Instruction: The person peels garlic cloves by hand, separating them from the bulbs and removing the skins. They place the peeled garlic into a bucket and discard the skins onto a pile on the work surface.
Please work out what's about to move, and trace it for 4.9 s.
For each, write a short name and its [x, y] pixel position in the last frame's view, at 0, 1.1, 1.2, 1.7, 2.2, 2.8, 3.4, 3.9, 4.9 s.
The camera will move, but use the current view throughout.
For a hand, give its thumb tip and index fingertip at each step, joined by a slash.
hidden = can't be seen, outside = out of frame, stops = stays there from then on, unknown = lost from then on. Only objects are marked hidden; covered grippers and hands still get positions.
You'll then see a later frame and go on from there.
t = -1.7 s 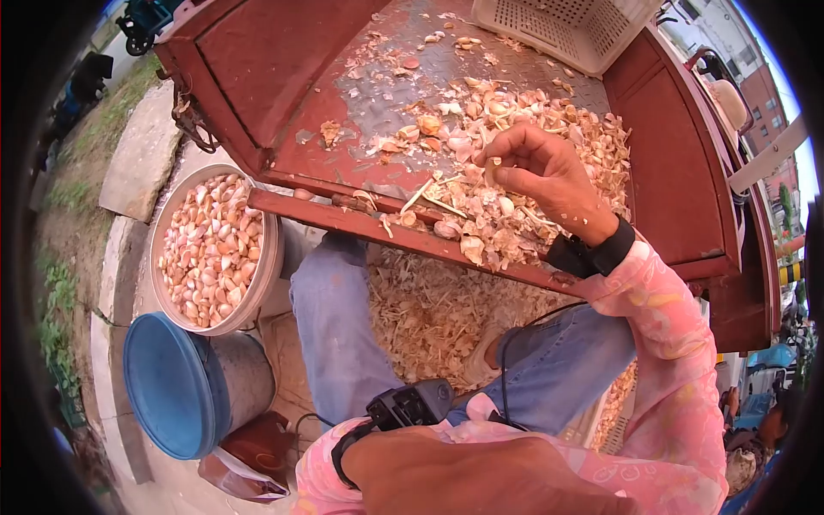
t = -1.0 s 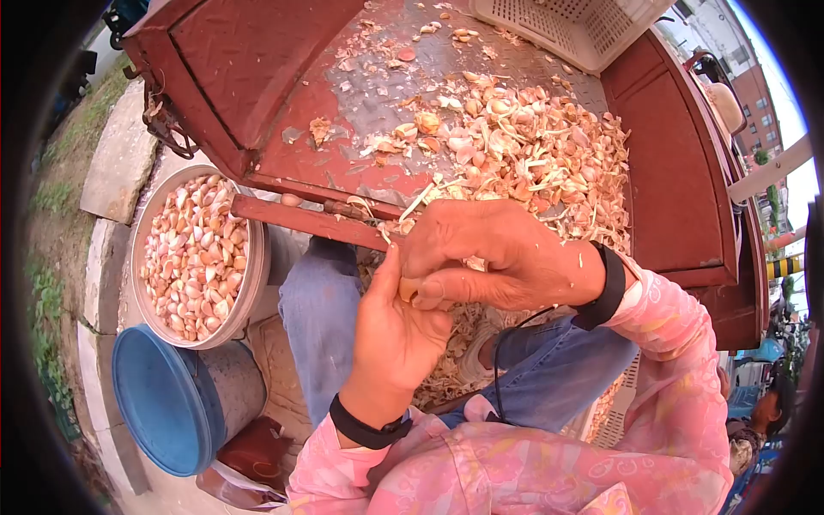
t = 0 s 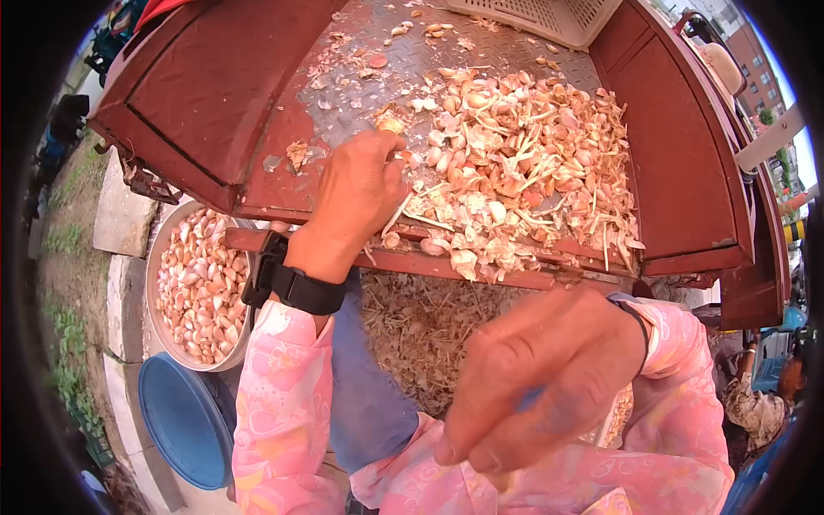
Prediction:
slim tan garlic clove: hidden [432, 219] [420, 233] [361, 311] [377, 322] hidden hidden hidden hidden
pale garlic clove: hidden [498, 229] [462, 266] [362, 295] hidden hidden hidden hidden hidden
large pale garlic clove: [390, 126] [390, 126] [390, 126] [390, 126] [390, 126] [390, 126] [390, 126] [429, 151] [449, 199]
left hand: [395, 160]/[397, 144] [421, 210]/[441, 190] [440, 237]/[460, 216] [340, 273]/[362, 240] [347, 269]/[359, 238] [359, 252]/[377, 228] [347, 504]/[396, 488] unknown
right hand: [506, 453]/[488, 451] [504, 251]/[504, 230] [476, 271]/[470, 254] [391, 209]/[379, 195] [385, 304]/[367, 287] [383, 291]/[389, 271] [391, 125]/[381, 110] [427, 159]/[424, 148] [462, 208]/[451, 184]

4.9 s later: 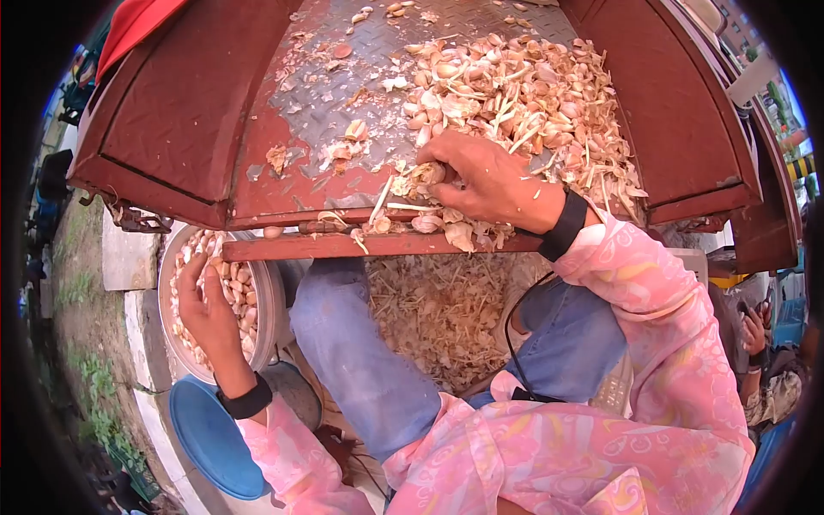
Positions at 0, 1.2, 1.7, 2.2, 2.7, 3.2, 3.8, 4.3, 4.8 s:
large pale garlic clove: [430, 174] [477, 251] [270, 436] hidden hidden hidden hidden hidden hidden
orange-tan garlic clove: [355, 130] [355, 130] [355, 130] [355, 130] hidden hidden [425, 193] [231, 389] hidden
left hand: [209, 267]/[203, 253] [465, 256]/[458, 248] [253, 450]/[256, 435] [291, 495]/[294, 483] [227, 356]/[219, 336] [428, 184]/[423, 170] [436, 202]/[458, 197] [215, 407]/[223, 393] [392, 300]/[416, 267]
right hand: [445, 181]/[429, 158] [481, 273]/[483, 252] [469, 309]/[447, 292] [465, 262]/[454, 249] [364, 139]/[349, 132] [439, 204]/[423, 183] [496, 204]/[470, 178] [478, 212]/[467, 202] [431, 253]/[409, 227]

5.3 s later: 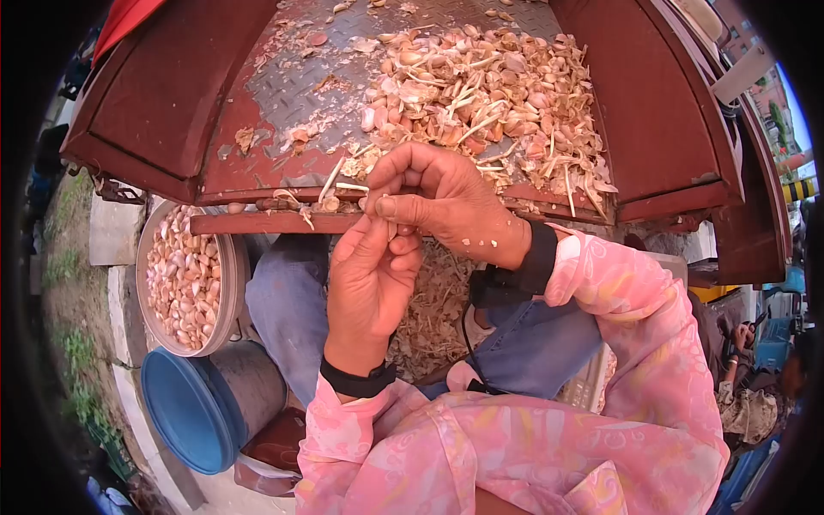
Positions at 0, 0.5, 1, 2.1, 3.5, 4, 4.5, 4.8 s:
plump yellowish garlic clove: hidden hidden hidden [368, 177] hidden [321, 282] [366, 222] [375, 225]
left hand: [373, 217]/[394, 199] outside outside [180, 241]/[176, 226] outside [288, 273]/[353, 260] [355, 216]/[359, 214] [387, 223]/[384, 218]
right hand: [380, 206]/[372, 185] [408, 140]/[402, 131] [383, 148]/[369, 137] [372, 180]/[365, 171] [409, 135]/[401, 125] [381, 143]/[382, 133] [388, 239]/[394, 218] [407, 245]/[434, 240]

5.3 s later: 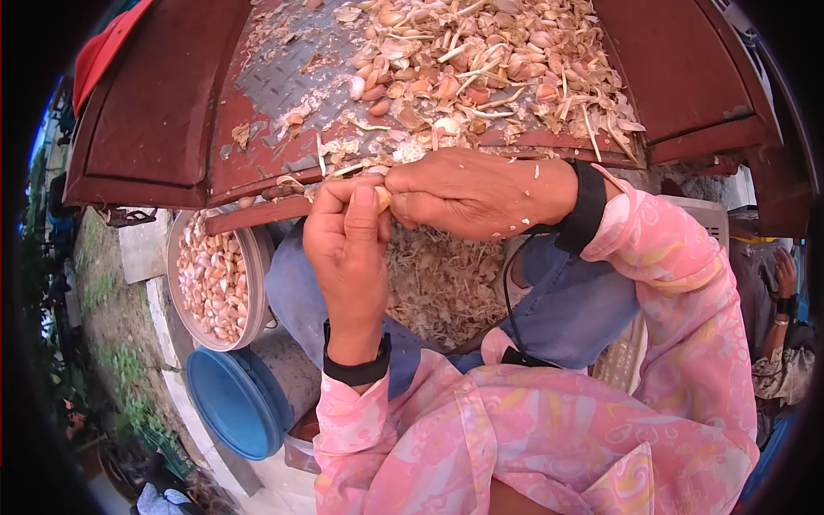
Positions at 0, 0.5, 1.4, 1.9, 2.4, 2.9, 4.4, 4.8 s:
plump yellowish garlic clove: [380, 198] [407, 210] hidden hidden hidden hidden hidden hidden
pointed tan garlic clove: hidden hidden hidden hidden [398, 282] [419, 276] [395, 323] [406, 333]
pale pink garlic clove: hidden hidden hidden hidden hidden hidden [448, 288] [466, 326]
left hand: [365, 189]/[378, 184] [396, 206]/[395, 198] [376, 102]/[372, 91] [365, 95]/[364, 94] [380, 273]/[402, 261] [405, 254]/[424, 247] [409, 320]/[416, 291] [459, 335]/[472, 310]
right hand: [407, 205]/[415, 210] [408, 218]/[433, 234] [511, 102]/[511, 96] [536, 247]/[535, 241] [489, 208]/[490, 204] [488, 202]/[489, 198] [456, 309]/[449, 294] [482, 343]/[473, 325]

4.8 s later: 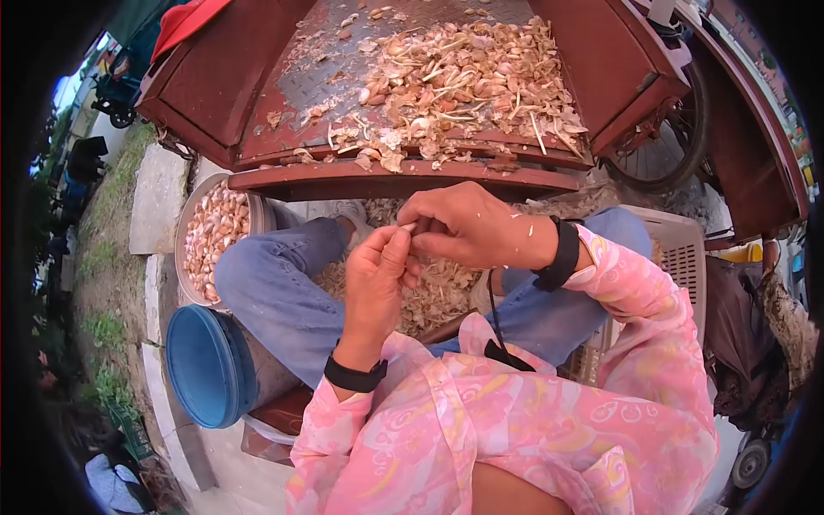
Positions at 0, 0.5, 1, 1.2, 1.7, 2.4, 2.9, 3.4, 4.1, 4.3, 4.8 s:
pale pink garlic clove: [408, 228] [379, 215] hidden hidden hidden hidden hidden hidden hidden hidden hidden
white garlic piece with husk: [421, 124] [421, 124] [421, 124] [421, 124] [437, 123] [411, 157] [334, 185] hidden hidden hidden hidden
peach garlic clove: hidden hidden hidden hidden hidden hidden hidden hidden [414, 83] [438, 85] [332, 172]
left hand: [401, 232]/[417, 225] [362, 216]/[381, 228] [188, 224]/[198, 229] [208, 243]/[204, 248] [415, 107]/[422, 96] [415, 157]/[410, 142] [337, 176]/[327, 167] [201, 323]/[198, 322] [358, 96]/[353, 90] [351, 84]/[361, 85] [211, 269]/[238, 247]
right hand: [419, 243]/[413, 224] [394, 216]/[386, 206] [455, 131]/[453, 125] [452, 120]/[448, 111] [457, 134]/[458, 121] [409, 151]/[419, 138] [404, 161]/[416, 160] [375, 100]/[373, 95] [420, 78]/[410, 75] [442, 79]/[429, 78] [332, 160]/[327, 167]

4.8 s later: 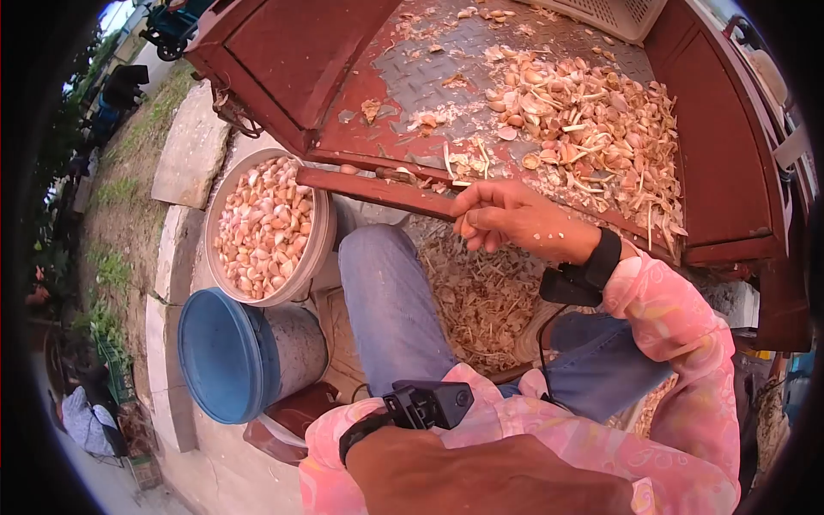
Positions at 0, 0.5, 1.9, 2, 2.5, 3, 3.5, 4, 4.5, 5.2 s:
small tan garlic clove: hidden hidden hidden hidden [561, 174] [562, 175] [568, 179] [505, 208] [437, 240] hidden
left hand: outside outside [511, 117]/[506, 113] [510, 120]/[506, 116] [552, 165]/[553, 164] [546, 160]/[556, 160] [556, 163]/[565, 180] [548, 197]/[548, 210] [430, 199]/[456, 202] [476, 160]/[474, 138]
right hand: [472, 215]/[458, 217] [343, 233]/[345, 227] [578, 149]/[575, 151] [586, 149]/[579, 150] [564, 177]/[563, 178] [566, 179]/[565, 176] [570, 183]/[573, 174] [604, 189]/[595, 183] [564, 197]/[560, 188] [538, 160]/[533, 163]

